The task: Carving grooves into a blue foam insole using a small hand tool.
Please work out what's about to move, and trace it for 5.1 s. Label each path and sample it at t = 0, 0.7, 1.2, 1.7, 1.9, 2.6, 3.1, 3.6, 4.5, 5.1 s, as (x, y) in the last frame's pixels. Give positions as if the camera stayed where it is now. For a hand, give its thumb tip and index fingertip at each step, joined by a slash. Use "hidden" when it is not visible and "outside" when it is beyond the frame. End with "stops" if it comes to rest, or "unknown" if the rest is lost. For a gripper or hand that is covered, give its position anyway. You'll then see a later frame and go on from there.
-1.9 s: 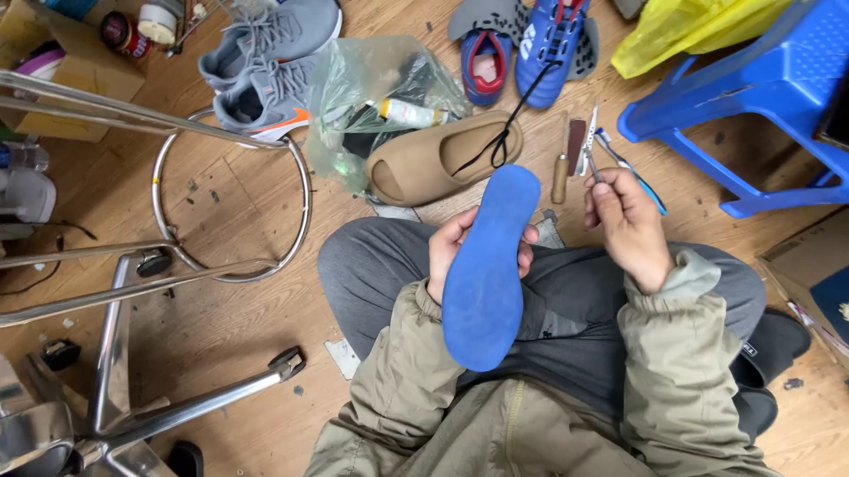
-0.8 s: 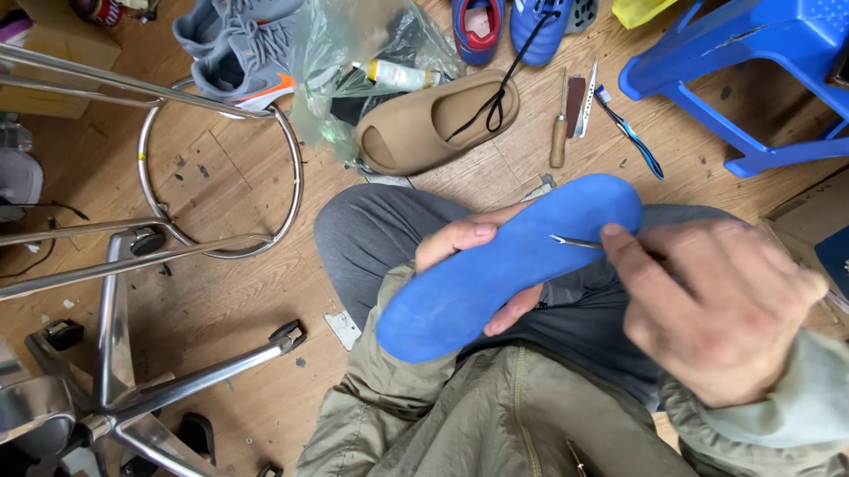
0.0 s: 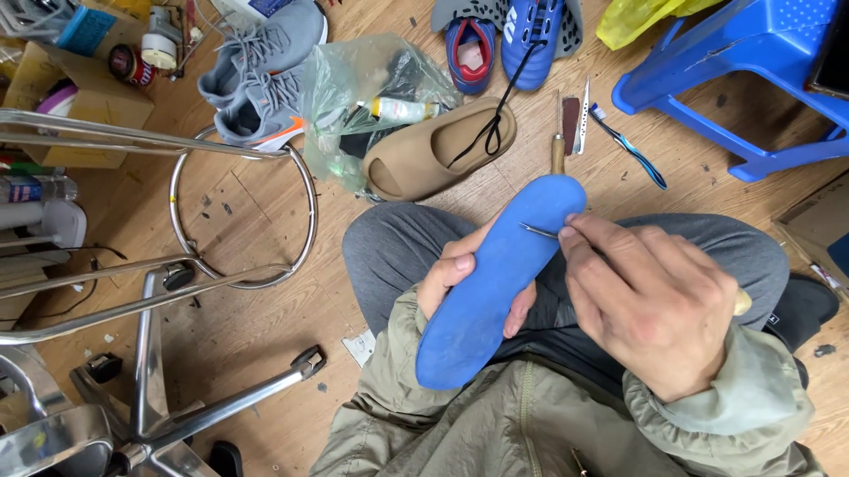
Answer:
metal carving tool with wooden handle: (549, 235) (530, 248) (532, 245) (534, 243) (537, 240) (540, 236) (541, 232) (540, 235) (542, 230) (540, 226)
left hand: (469, 255)/(538, 209) (455, 261)/(532, 231) (457, 261)/(532, 238) (459, 260)/(531, 233) (461, 258)/(535, 227) (469, 266)/(524, 207) (473, 266)/(527, 205) (473, 268)/(524, 200) (472, 267)/(528, 206) (471, 272)/(528, 217)
right hand: (586, 241)/(576, 244) (560, 261)/(556, 255) (562, 255)/(558, 253) (566, 252)/(562, 250) (569, 256)/(563, 246) (571, 250)/(566, 247) (568, 248)/(564, 241) (567, 248)/(565, 245) (567, 242)/(565, 238) (567, 247)/(562, 230)

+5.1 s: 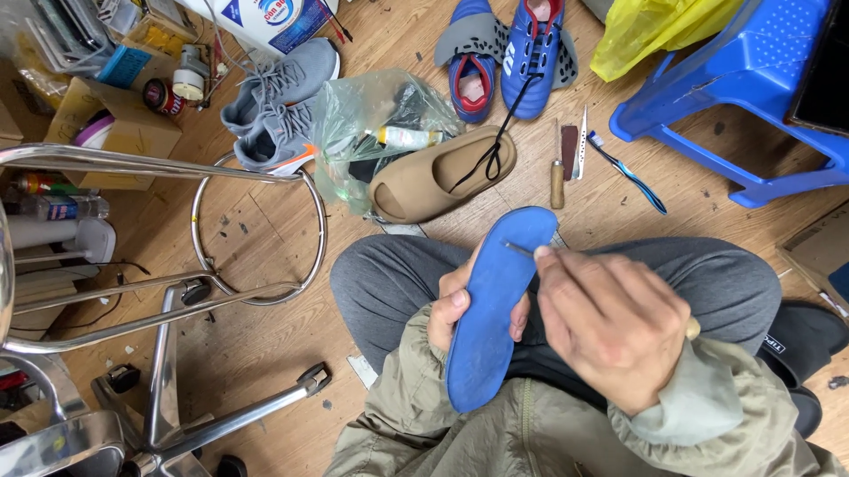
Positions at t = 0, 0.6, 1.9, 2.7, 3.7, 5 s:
metal carving tool with wooden handle: (527, 250) (529, 251) (526, 252) (539, 248) (547, 223) (522, 247)
left hand: (464, 293)/(521, 241) (465, 299)/(514, 233) (463, 298)/(512, 231) (466, 291)/(520, 232) (475, 298)/(494, 219) (470, 289)/(533, 256)
right hand: (553, 270)/(546, 254) (559, 273)/(546, 255) (553, 261)/(548, 258) (566, 253)/(557, 246) (569, 230)/(567, 230) (552, 259)/(541, 245)

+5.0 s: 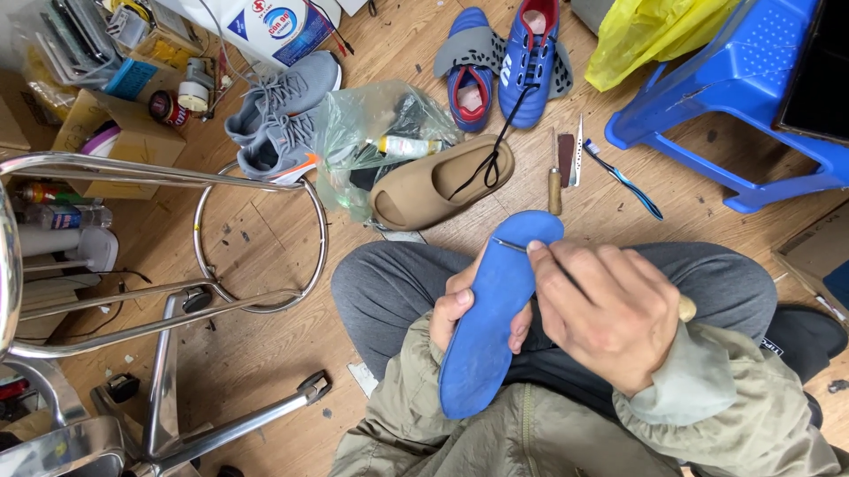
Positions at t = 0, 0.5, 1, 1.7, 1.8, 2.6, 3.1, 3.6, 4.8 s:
left hand: (468, 290)/(530, 258) (468, 289)/(526, 245) (471, 294)/(520, 232) (469, 292)/(524, 234) (474, 295)/(518, 229) (469, 291)/(522, 233) (470, 290)/(528, 239) (467, 288)/(520, 225) (469, 288)/(525, 234)

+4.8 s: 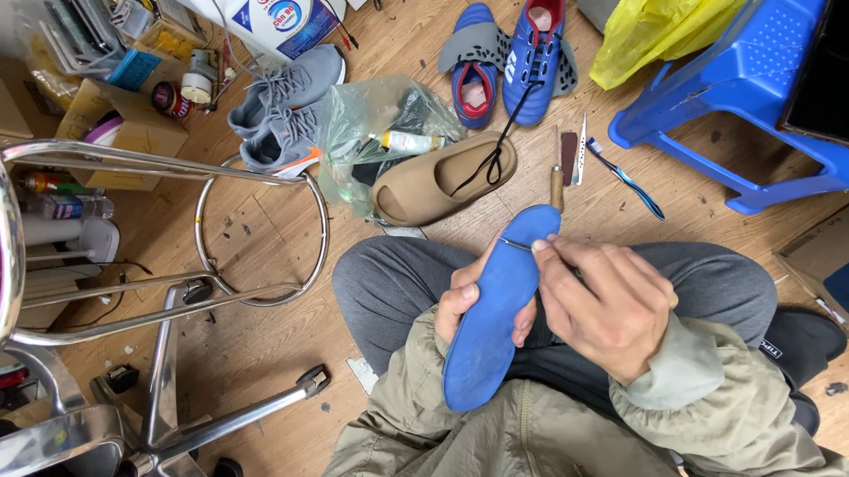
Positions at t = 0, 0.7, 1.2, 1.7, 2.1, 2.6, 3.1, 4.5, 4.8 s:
left hand: (474, 286)/(530, 233) (472, 288)/(537, 252) (470, 285)/(536, 245) (471, 287)/(539, 251) (476, 294)/(530, 238) (469, 293)/(511, 225) (468, 292)/(515, 227) (472, 287)/(529, 231) (468, 288)/(528, 236)

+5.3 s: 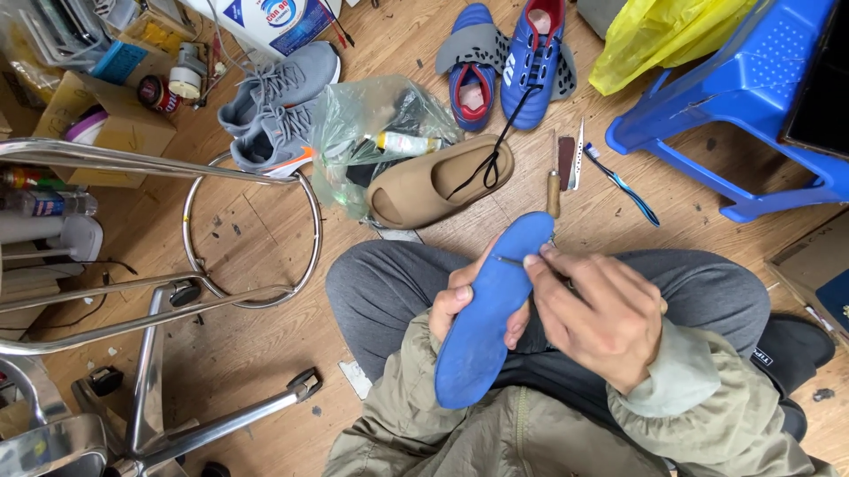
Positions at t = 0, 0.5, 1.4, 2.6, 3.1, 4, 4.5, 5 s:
blue foam insole: (491, 309) (487, 301) (484, 302) (503, 310) (501, 314) (501, 314) (522, 303) (531, 306)
metal carving tool with wooden handle: (519, 262) (526, 271) (634, 184) (542, 230) (537, 246) stops
left hand: (468, 288)/(521, 234) (464, 272)/(520, 265) (457, 268)/(495, 224) (478, 290)/(515, 220) (474, 294)/(516, 232) (471, 311)/(511, 238) (491, 316)/(517, 236) (506, 277)/(519, 245)
right hand: (543, 272)/(534, 260) (548, 279)/(538, 272) (602, 173)/(647, 153) (557, 242)/(547, 235) (554, 267)/(548, 250) (557, 257)/(542, 248) (555, 255)/(542, 252) (558, 270)/(549, 246)

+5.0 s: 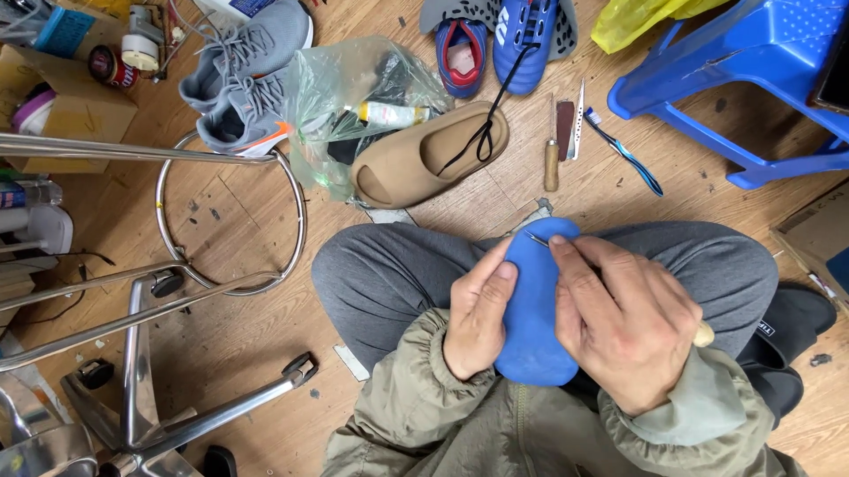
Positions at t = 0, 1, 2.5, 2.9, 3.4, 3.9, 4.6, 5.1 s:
metal carving tool with wooden handle: (544, 242) (531, 256) (532, 253) (527, 257) (534, 250) (534, 249) (525, 257) (522, 257)
right hand: (569, 268)/(559, 242) (567, 276)/(554, 250) (560, 276)/(547, 252) (558, 281)/(543, 254) (561, 272)/(553, 248) (561, 270)/(549, 246) (557, 278)/(542, 254) (552, 279)/(537, 255)

